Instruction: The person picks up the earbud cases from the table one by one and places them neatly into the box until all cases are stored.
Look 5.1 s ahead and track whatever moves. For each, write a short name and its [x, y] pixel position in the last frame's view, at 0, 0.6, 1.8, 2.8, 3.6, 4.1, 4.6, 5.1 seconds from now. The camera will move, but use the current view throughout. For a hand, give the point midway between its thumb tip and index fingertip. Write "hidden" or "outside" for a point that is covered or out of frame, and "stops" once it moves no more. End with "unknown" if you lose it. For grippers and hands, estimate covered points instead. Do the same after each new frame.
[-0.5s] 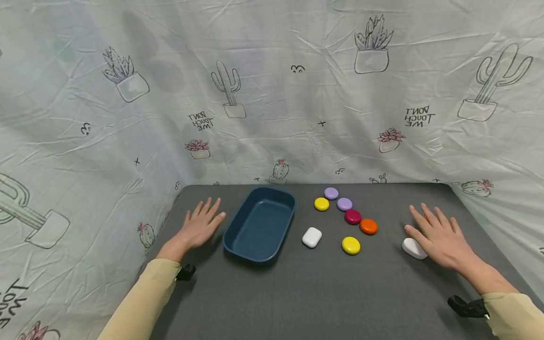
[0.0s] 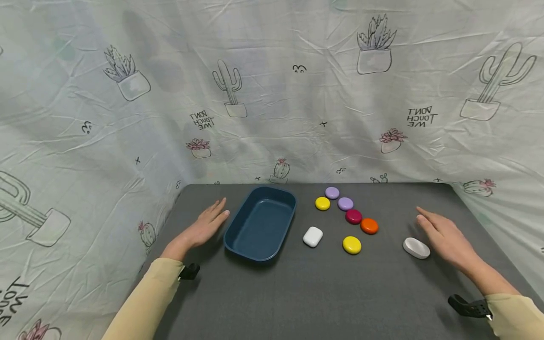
dark blue plastic box: [261, 225] [261, 225] [260, 224] [270, 223] stops
white oval earbud case: [416, 247] [416, 247] [416, 247] [417, 246] [416, 246] [416, 245] [408, 238] [357, 211]
left hand: [221, 206] [232, 210] [235, 211] [240, 216] stops
right hand: [419, 214] [417, 231] [416, 250] [415, 249] [414, 250] [414, 249] [406, 241] [356, 214]

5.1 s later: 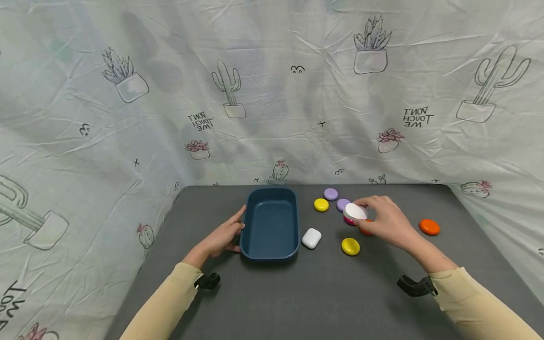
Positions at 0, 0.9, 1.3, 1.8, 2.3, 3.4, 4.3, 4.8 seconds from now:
white oval earbud case: [355, 212] [283, 214] [278, 219] [277, 224] stops
right hand: [354, 215] [279, 217] [275, 223] [271, 216] [287, 209] [397, 202] [434, 214] [434, 219]

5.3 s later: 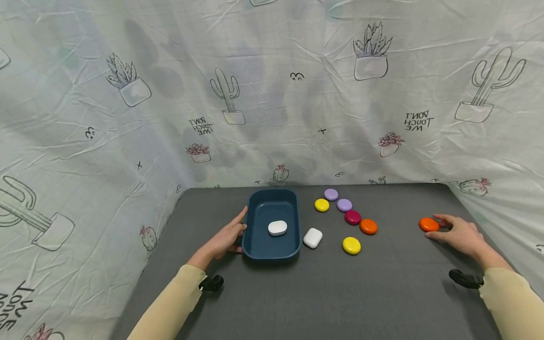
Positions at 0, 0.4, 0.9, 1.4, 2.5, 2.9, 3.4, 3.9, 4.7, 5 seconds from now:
round orange earbud case: [429, 225] [429, 225] [428, 224] [428, 224] [408, 206] [377, 198] [341, 196] [309, 200] [276, 210] [269, 215]
right hand: [433, 225] [432, 224] [432, 224] [431, 225] [407, 209] [377, 202] [339, 199] [307, 203] [273, 213] [265, 217]

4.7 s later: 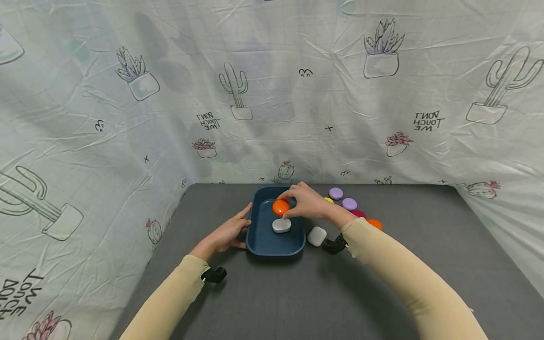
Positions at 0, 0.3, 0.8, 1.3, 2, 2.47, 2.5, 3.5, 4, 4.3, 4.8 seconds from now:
round orange earbud case: [280, 208] [273, 212] [265, 219] [265, 228] stops
right hand: [278, 210] [270, 214] [261, 222] [262, 219] [285, 205] [318, 196] [320, 195] [370, 211] [376, 221] [376, 224] [376, 228]

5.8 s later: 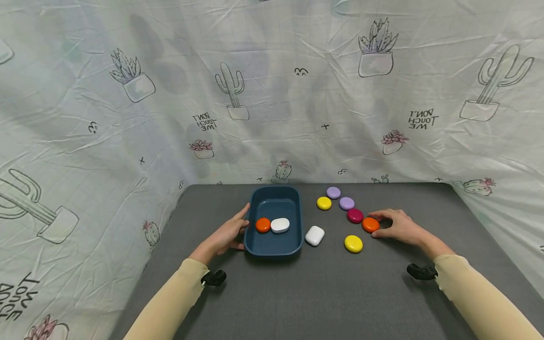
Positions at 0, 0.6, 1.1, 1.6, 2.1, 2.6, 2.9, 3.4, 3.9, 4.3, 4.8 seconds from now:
round orange earbud case: [371, 225] [370, 224] [371, 224] [373, 216] [348, 207] [329, 207] [315, 206] [295, 209] [287, 214] [288, 214] [288, 220]
right hand: [370, 226] [369, 225] [370, 226] [371, 218] [347, 209] [328, 208] [312, 208] [293, 211] [285, 216] [285, 217] [288, 213]

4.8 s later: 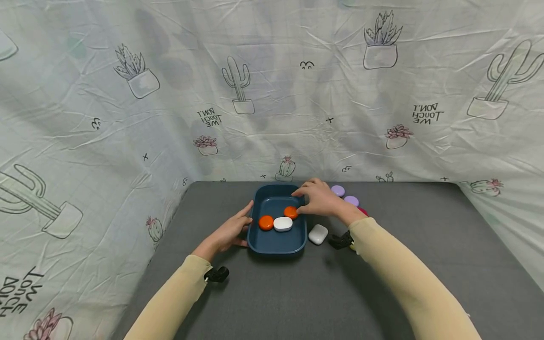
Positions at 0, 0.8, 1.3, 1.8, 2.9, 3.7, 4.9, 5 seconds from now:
right hand: [292, 205] [320, 197] [340, 208] [351, 217] [355, 241] stops

